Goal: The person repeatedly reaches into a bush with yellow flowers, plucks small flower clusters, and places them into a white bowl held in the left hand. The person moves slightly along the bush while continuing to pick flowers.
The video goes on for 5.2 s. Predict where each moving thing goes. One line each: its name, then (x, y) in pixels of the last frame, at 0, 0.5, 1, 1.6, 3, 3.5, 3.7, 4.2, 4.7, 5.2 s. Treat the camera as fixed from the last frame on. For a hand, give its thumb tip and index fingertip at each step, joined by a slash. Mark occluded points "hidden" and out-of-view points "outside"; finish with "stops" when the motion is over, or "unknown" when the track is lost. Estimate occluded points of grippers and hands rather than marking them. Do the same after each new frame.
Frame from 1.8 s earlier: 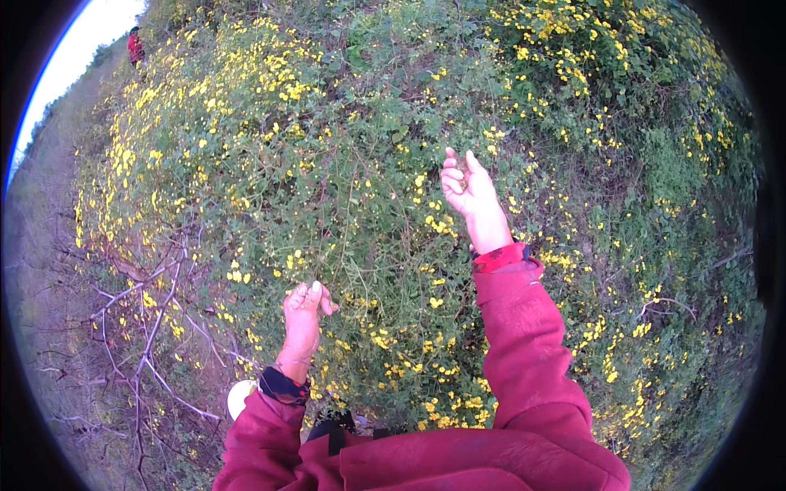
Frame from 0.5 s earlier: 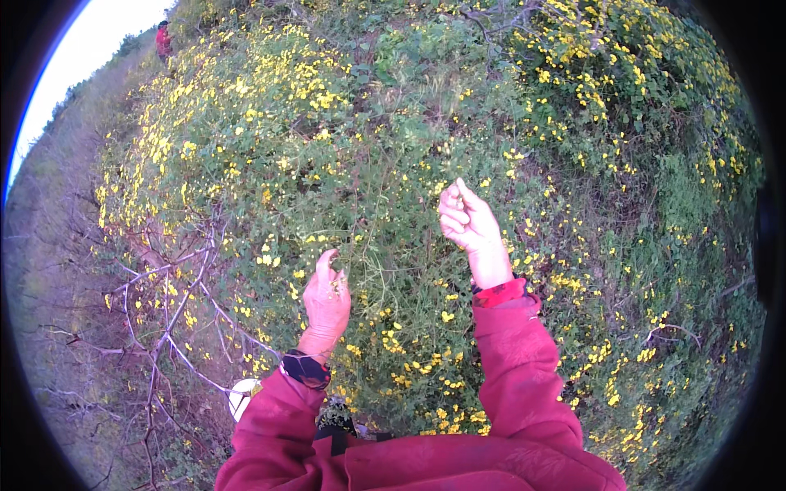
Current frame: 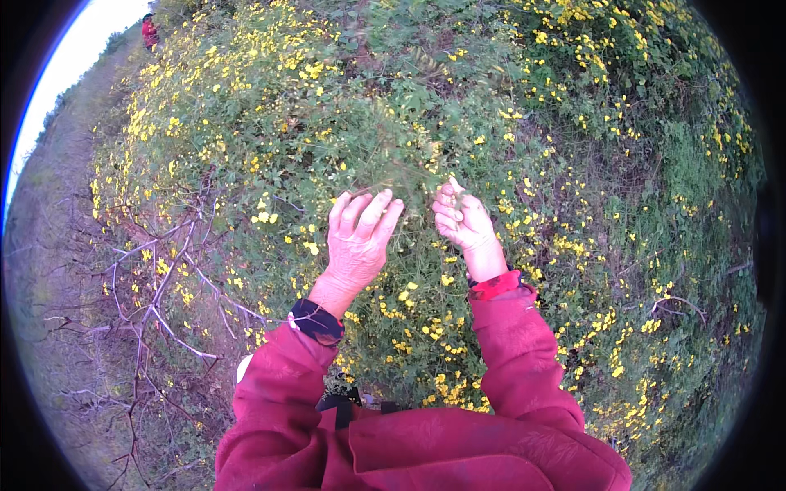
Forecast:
first handful of yellow-green flower buds: hidden (442, 216) (439, 247) (439, 257) (456, 259) (454, 217) (436, 241) (428, 249) (471, 258) (439, 234)
left hand: (382, 226)/(398, 205) (418, 208)/(420, 211) (420, 208)/(420, 213) (410, 219)/(408, 220) (415, 224)/(414, 228) (403, 228)/(402, 231) (409, 214)/(409, 220) (423, 206)/(418, 217) (424, 214)/(418, 221) (410, 231)/(407, 233)
right hand: (456, 179)/(454, 192) (452, 203)/(453, 217) (447, 232)/(432, 241) (435, 232)/(428, 254) (454, 236)/(443, 250) (446, 191)/(438, 207) (433, 218)/(428, 232) (427, 225)/(423, 245) (473, 232)/(459, 250) (436, 200)/(418, 231)

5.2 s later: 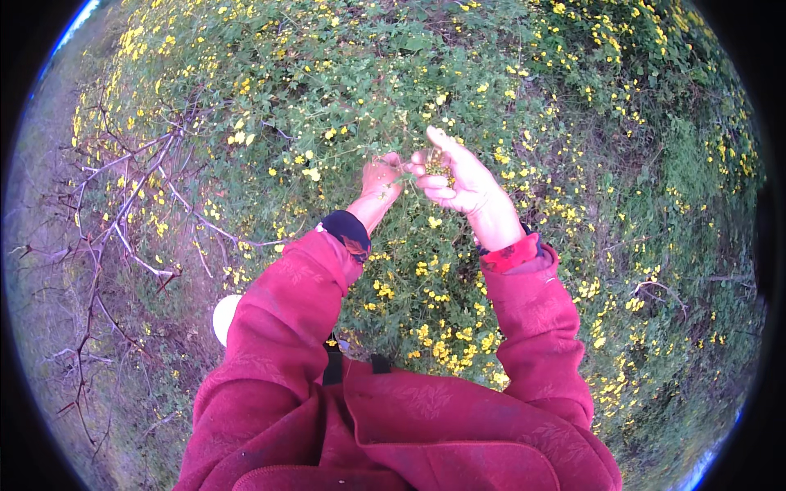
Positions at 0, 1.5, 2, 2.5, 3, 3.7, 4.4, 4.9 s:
first handful of yellow-green flower buds: (437, 166) (434, 218) (499, 166) hidden hidden hidden hidden (467, 182)
left hand: (403, 168)/(399, 170) (421, 168)/(426, 187) (380, 179)/(383, 199) (369, 188)/(372, 208) (361, 191)/(365, 212) (420, 129)/(429, 144) (417, 128)/(422, 136) (387, 138)/(390, 143)
right hand: (437, 131)/(415, 160) (435, 193)/(432, 215) (507, 140)/(498, 148) (513, 69)/(515, 71) (507, 44)/(508, 48) (469, 116)/(458, 118) (440, 145)/(426, 140) (491, 156)/(461, 152)

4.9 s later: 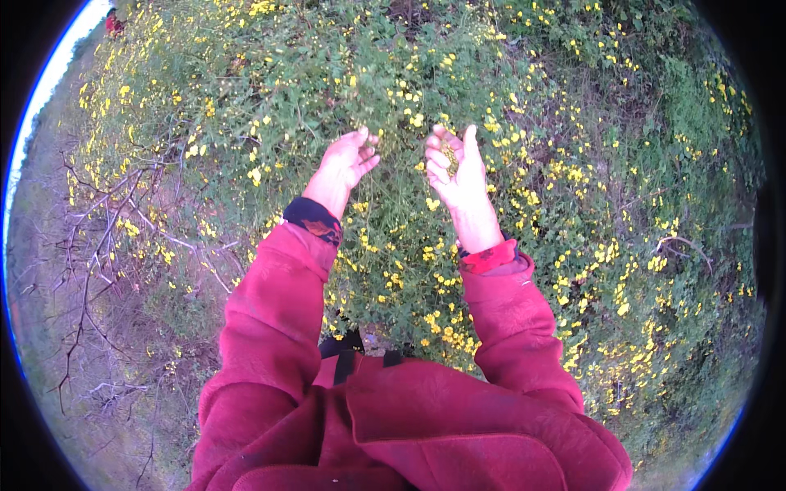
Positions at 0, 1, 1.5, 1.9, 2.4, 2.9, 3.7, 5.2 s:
thin green flower sprig with buds: hidden hidden hidden hidden hidden hidden (343, 130) (351, 154)
first handful of yellow-green flower buds: (451, 158) hidden hidden (449, 169) (409, 255) (257, 337) hidden hidden
left hand: (364, 128)/(368, 133) (367, 147)/(371, 149) (369, 144)/(372, 147) (367, 131)/(370, 137) (358, 118)/(361, 123) (347, 109)/(350, 114) (343, 139)/(344, 147) (349, 156)/(351, 164)
right hand: (472, 127)/(438, 129) (406, 55)/(404, 63) (434, 83)/(420, 82) (465, 144)/(444, 137) (409, 223)/(391, 231) (243, 312)/(245, 320) (471, 213)/(460, 214) (404, 147)/(400, 158)

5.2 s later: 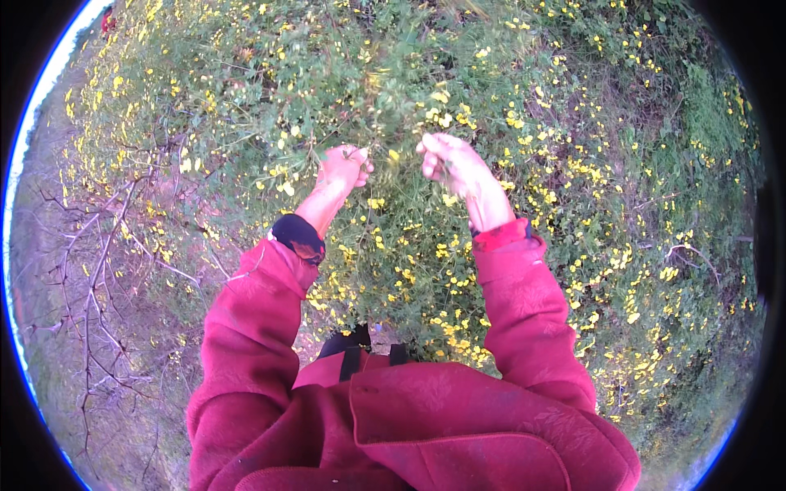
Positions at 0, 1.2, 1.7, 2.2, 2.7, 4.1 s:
thin green flower sprig with buds: (366, 145) (366, 328) (327, 348) (325, 365) (333, 356) (308, 351)
left hand: (364, 147)/(366, 156) (340, 307)/(366, 309) (308, 334)/(326, 342) (315, 365)/(328, 360) (316, 357)/(332, 350) (282, 341)/(296, 335)
right hand: (425, 141)/(420, 153) (478, 286)/(463, 292) (374, 364)/(375, 338) (383, 360)/(383, 351) (434, 342)/(429, 328) (395, 359)/(379, 358)

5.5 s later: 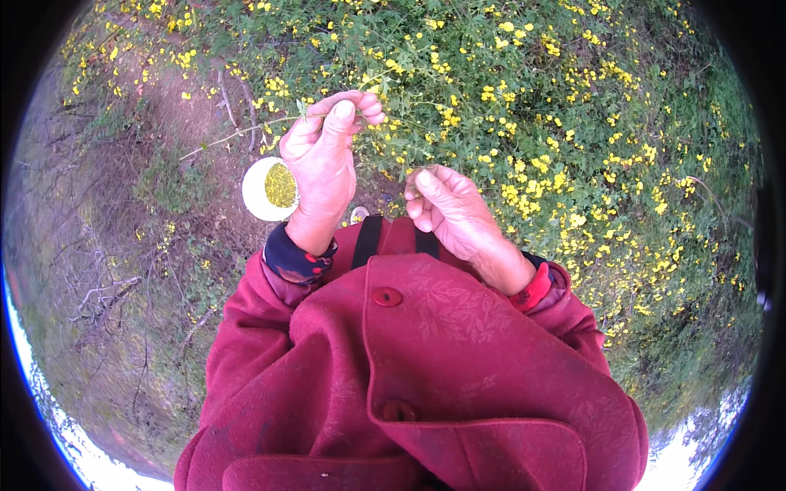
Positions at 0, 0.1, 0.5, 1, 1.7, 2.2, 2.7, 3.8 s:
thin green flower sprig with buds: (350, 113) (349, 114) (331, 110) (317, 114) (204, 195) hidden hidden hidden
second handful of yellow-green flower buds: hidden hidden (431, 185) (414, 194) (390, 208) hidden hidden hidden
left hand: (341, 107)/(352, 93) (339, 107)/(349, 92) (296, 99)/(314, 87) (293, 106)/(308, 93) (195, 202)/(203, 191) (233, 267)/(240, 261) (296, 271)/(293, 267) (273, 244)/(276, 251)
right hand: (428, 173)/(414, 179) (426, 175)/(420, 177) (444, 162)/(416, 168) (424, 177)/(412, 177) (389, 193)/(377, 196) (274, 196)/(286, 192) (437, 141)/(424, 145) outside

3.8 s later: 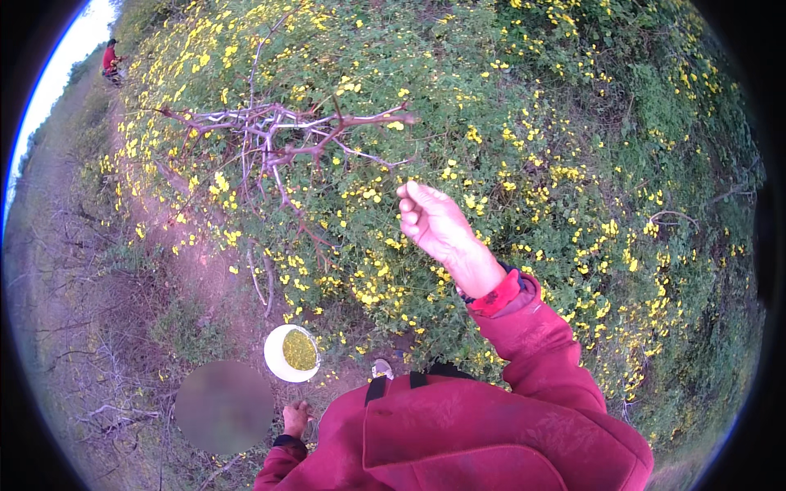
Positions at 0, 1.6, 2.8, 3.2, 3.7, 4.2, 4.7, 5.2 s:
left hand: (305, 400)/(308, 406) (369, 349)/(372, 350) (471, 199)/(467, 199) (475, 207)/(472, 215) (464, 216)/(458, 225) (472, 272)/(470, 267) (419, 325)/(415, 324) (357, 336)/(358, 337)
right hand: (416, 180)/(408, 189) (504, 85)/(501, 79) (478, 175)/(468, 177) (488, 201)/(482, 197) (524, 186)/(517, 184) (546, 147)/(538, 153) (513, 66)/(505, 71) (467, 55)/(461, 39)

